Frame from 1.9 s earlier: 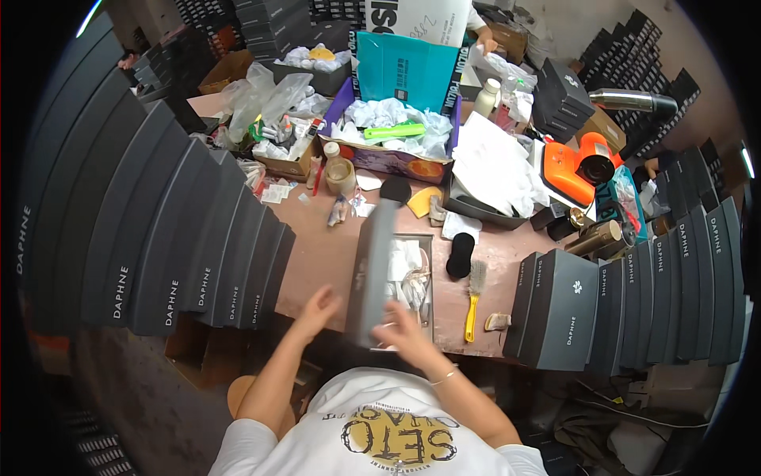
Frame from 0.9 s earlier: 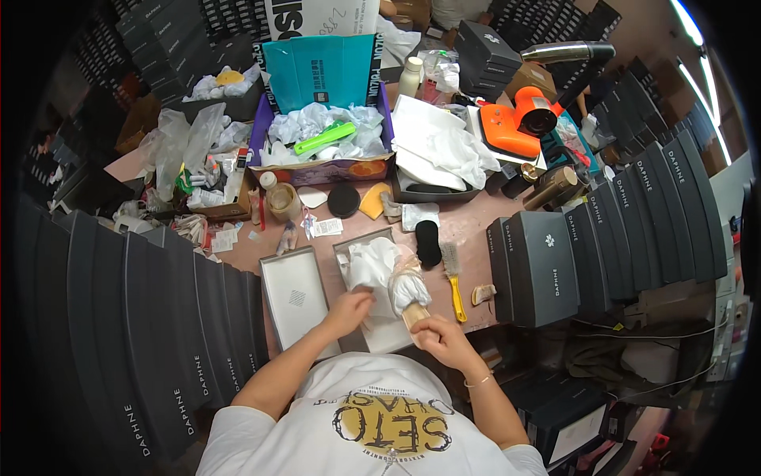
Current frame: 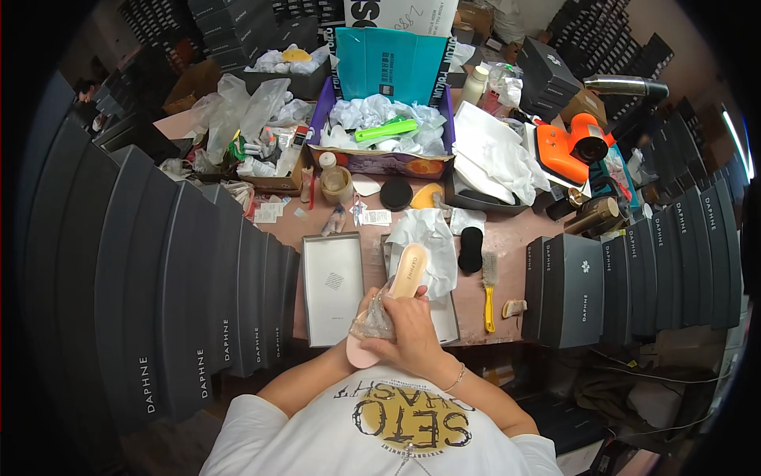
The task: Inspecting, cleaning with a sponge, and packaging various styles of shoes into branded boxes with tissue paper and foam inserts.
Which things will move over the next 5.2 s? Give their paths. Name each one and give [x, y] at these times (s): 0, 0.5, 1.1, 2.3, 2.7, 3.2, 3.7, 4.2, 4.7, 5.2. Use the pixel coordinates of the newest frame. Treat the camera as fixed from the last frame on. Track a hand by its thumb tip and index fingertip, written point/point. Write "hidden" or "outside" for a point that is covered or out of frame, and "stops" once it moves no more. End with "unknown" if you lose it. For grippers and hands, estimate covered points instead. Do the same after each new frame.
pink heeled sandal with silver straps: [388, 306] [391, 290] [387, 300] [317, 277] stops
pink heeled sandal with silver straps: hidden hidden hidden [358, 299] [369, 300] [392, 300] [380, 353] [392, 348] [346, 336] [346, 320]
white tissue wrap: [423, 251] [423, 251] [423, 251] [437, 275] [421, 279] stops
small worn beige sponge: [514, 308] [514, 308] [514, 308] [514, 308] [514, 308] [514, 308] [514, 308] [502, 300] [365, 298] [382, 250]
left hand: [383, 288]/[418, 288] [379, 268]/[387, 263] [356, 278]/[361, 269] [350, 282]/[377, 278] [355, 282]/[383, 278] [336, 301]/[335, 289] [369, 314]/[406, 325] [385, 307]/[409, 311] [339, 293]/[368, 292] [329, 285]/[360, 283]
right hand: [368, 344]/[384, 299] [433, 317]/[422, 280] [425, 315]/[407, 295] [405, 304]/[407, 289] [379, 315]/[380, 289] [417, 315]/[404, 292] [473, 307]/[470, 303] [494, 307]/[499, 303] [368, 312]/[366, 284] [384, 240]/[373, 242]

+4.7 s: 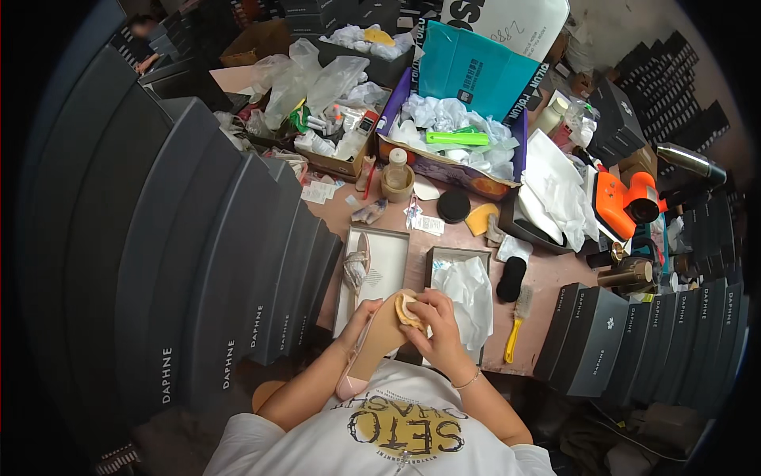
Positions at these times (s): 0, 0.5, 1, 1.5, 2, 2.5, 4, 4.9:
pink heeled sandal with silver straps: [378, 342] [381, 325] [380, 321] [375, 342] [387, 359] [362, 325] [391, 338] [382, 343]
small worn beige sponge: [409, 311] [432, 262] [399, 161] [396, 166] [482, 198] [415, 160] [390, 345] [390, 312]
small clear bottle with white cap: [397, 169] [397, 169] [394, 171] [390, 175] [441, 178] [396, 169] [406, 169] [406, 169]
left hand: [381, 298]/[409, 302] [372, 286]/[402, 291] [369, 296]/[395, 302] [370, 311]/[396, 315] [382, 328]/[411, 331] [343, 290]/[369, 288] [380, 302]/[407, 299] [364, 309]/[394, 300]
right hand: [408, 325]/[415, 298] [438, 253]/[425, 252] [405, 174]/[394, 151] [400, 179]/[393, 153] [476, 190]/[485, 187] [411, 170]/[413, 155] [391, 338]/[401, 332] [383, 325]/[398, 323]

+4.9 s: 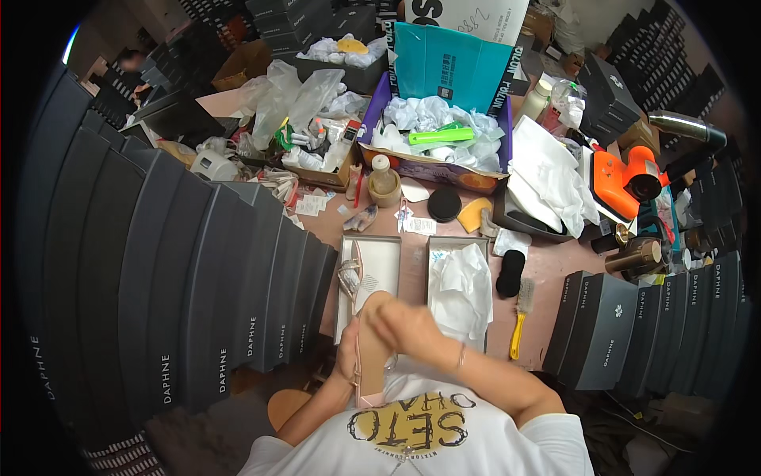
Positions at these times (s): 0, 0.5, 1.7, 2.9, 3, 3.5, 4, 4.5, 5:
pink heeled sandal with silver straps: [375, 346] [378, 341] [376, 332] [374, 336] [377, 341] [377, 337] [401, 334] [381, 327] [359, 291]
small worn beige sponge: [378, 317] [392, 318] [402, 290] [369, 341] [380, 281] [388, 277] [405, 305] [402, 266] [385, 350]
left hand: [353, 314]/[385, 304] [355, 314]/[384, 300] [352, 307]/[390, 296] [350, 309]/[387, 299] [348, 307]/[386, 297] [344, 305]/[391, 297] [355, 310]/[397, 299] [369, 278]/[404, 273] [348, 250]/[384, 244]
right hand: [372, 330]/[387, 327] [383, 337]/[395, 333] [399, 297]/[409, 292] [386, 336]/[374, 320] [384, 314]/[372, 296] [390, 312]/[381, 293] [414, 319]/[408, 301] [417, 279]/[410, 267] [404, 361]/[388, 349]

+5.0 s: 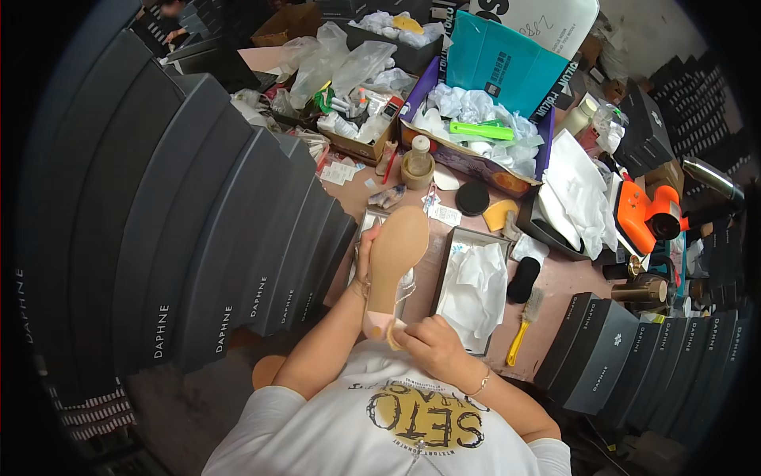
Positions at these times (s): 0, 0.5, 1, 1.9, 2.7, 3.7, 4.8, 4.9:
pink heeled sandal with silver straps: [374, 251] [374, 251] [374, 251] [429, 321] [411, 328] [401, 319] [402, 305] [401, 316]
pink heeled sandal with silver straps: [392, 269] [417, 290] [439, 294] [492, 286] stops
small worn beige sponge: [395, 334] [423, 307] [494, 244] [461, 239] [406, 337] [406, 325] [426, 281] [426, 283]
left hand: [376, 224]/[414, 226] [409, 248]/[446, 250] [444, 259]/[450, 253] [394, 313]/[404, 312] [406, 292]/[430, 299] [393, 276]/[421, 283] [391, 261]/[420, 269] [389, 269]/[419, 276]
right hand: [411, 349]/[399, 334] [431, 326]/[425, 304] [489, 255]/[490, 244] [457, 232]/[451, 230] [407, 342]/[416, 337] [409, 328]/[415, 323] [424, 299]/[426, 288] [419, 311]/[421, 302]

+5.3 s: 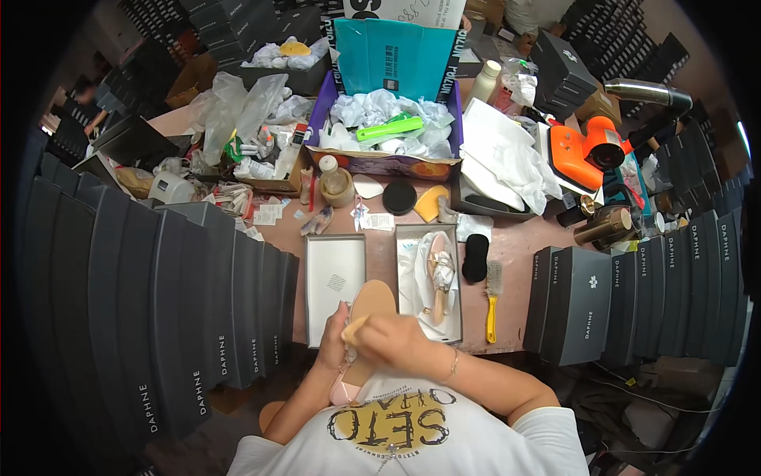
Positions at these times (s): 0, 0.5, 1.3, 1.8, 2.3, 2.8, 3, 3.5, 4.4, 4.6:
pink heeled sandal with silver straps: [364, 339] [373, 336] [389, 333] [386, 337] [383, 328] [378, 312] [371, 316] [353, 315] [359, 299] [359, 298]
small worn beige sponge: [353, 333] [454, 276] [522, 269] [516, 268] [511, 271] [417, 235] [383, 241] [357, 294] [352, 268] [358, 267]
left hand: [339, 302]/[370, 303] [351, 297]/[387, 301] [352, 296]/[388, 287] [356, 297]/[389, 295] [354, 290]/[384, 288] [348, 275]/[378, 272] [341, 279]/[370, 275] [320, 278]/[349, 273] [331, 265]/[358, 259] [333, 264]/[357, 259]
right hand: [363, 326]/[370, 323] [456, 277]/[462, 276] [451, 298]/[448, 291] [500, 278]/[508, 267] [507, 270]/[515, 272] [424, 240]/[421, 231] [392, 250]/[396, 236] [372, 315]/[376, 283] [374, 281]/[371, 270] [377, 279]/[375, 263]

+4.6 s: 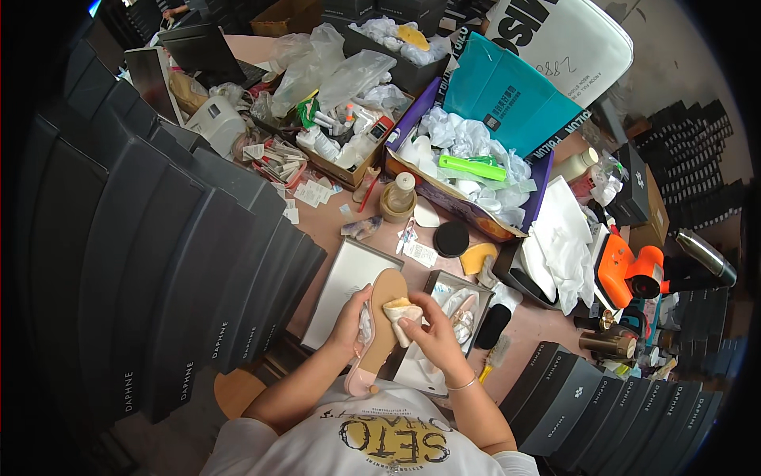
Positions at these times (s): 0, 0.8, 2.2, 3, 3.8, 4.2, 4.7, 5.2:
pink heeled sandal with silver straps: [378, 330] [375, 312] [342, 351] [378, 381] [366, 390] [364, 382] [361, 381] [348, 302]
small worn beige sponge: [402, 317] [423, 208] [409, 194] [416, 383] [392, 405] [377, 418] [398, 423] [449, 358]
small clear bottle with white cap: [402, 192] [402, 192] [399, 200] [416, 208] stops
left hand: [368, 287]/[393, 290] [358, 268]/[383, 273] [308, 304]/[348, 289] [382, 323]/[410, 324] [357, 322]/[396, 329] [356, 327]/[393, 327] [353, 326]/[389, 321] [356, 267]/[352, 243]
right hand: [405, 321]/[409, 304] [426, 228]/[423, 202] [417, 198]/[418, 172] [402, 366]/[401, 361] [371, 378]/[372, 374] [378, 375]/[378, 371] [381, 401]/[381, 400] [433, 352]/[442, 350]

